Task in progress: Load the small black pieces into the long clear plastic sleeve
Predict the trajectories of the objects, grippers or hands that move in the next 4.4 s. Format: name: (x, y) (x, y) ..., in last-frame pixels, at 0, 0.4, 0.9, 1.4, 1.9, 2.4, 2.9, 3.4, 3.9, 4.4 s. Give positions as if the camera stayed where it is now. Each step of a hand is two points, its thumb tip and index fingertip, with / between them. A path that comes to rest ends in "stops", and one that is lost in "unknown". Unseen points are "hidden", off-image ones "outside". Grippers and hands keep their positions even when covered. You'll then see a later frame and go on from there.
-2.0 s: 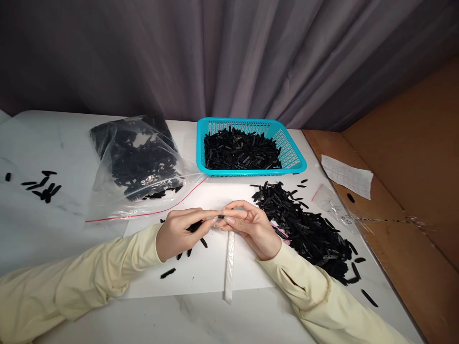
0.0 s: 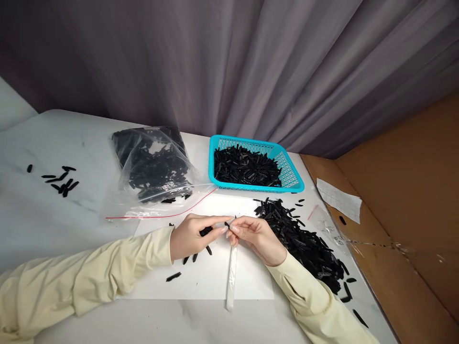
small black piece: (227, 225) (228, 227) (231, 224) (231, 223) (231, 224) (232, 225) (231, 225) (230, 226) (247, 180) hidden
left hand: (224, 228)/(234, 219) (223, 231)/(238, 211) (226, 231)/(237, 220) (222, 226)/(234, 219) (222, 227)/(235, 222) (222, 228)/(235, 222) (222, 228)/(237, 221) (223, 228)/(237, 220) (220, 222)/(224, 192) (216, 228)/(222, 193)
right hand: (231, 228)/(230, 231) (231, 236)/(225, 221) (235, 225)/(239, 228) (239, 225)/(238, 222) (238, 221)/(229, 234) (238, 222)/(230, 232) (238, 223)/(231, 230) (238, 227)/(234, 225) (243, 189)/(242, 185) (210, 229)/(205, 226)

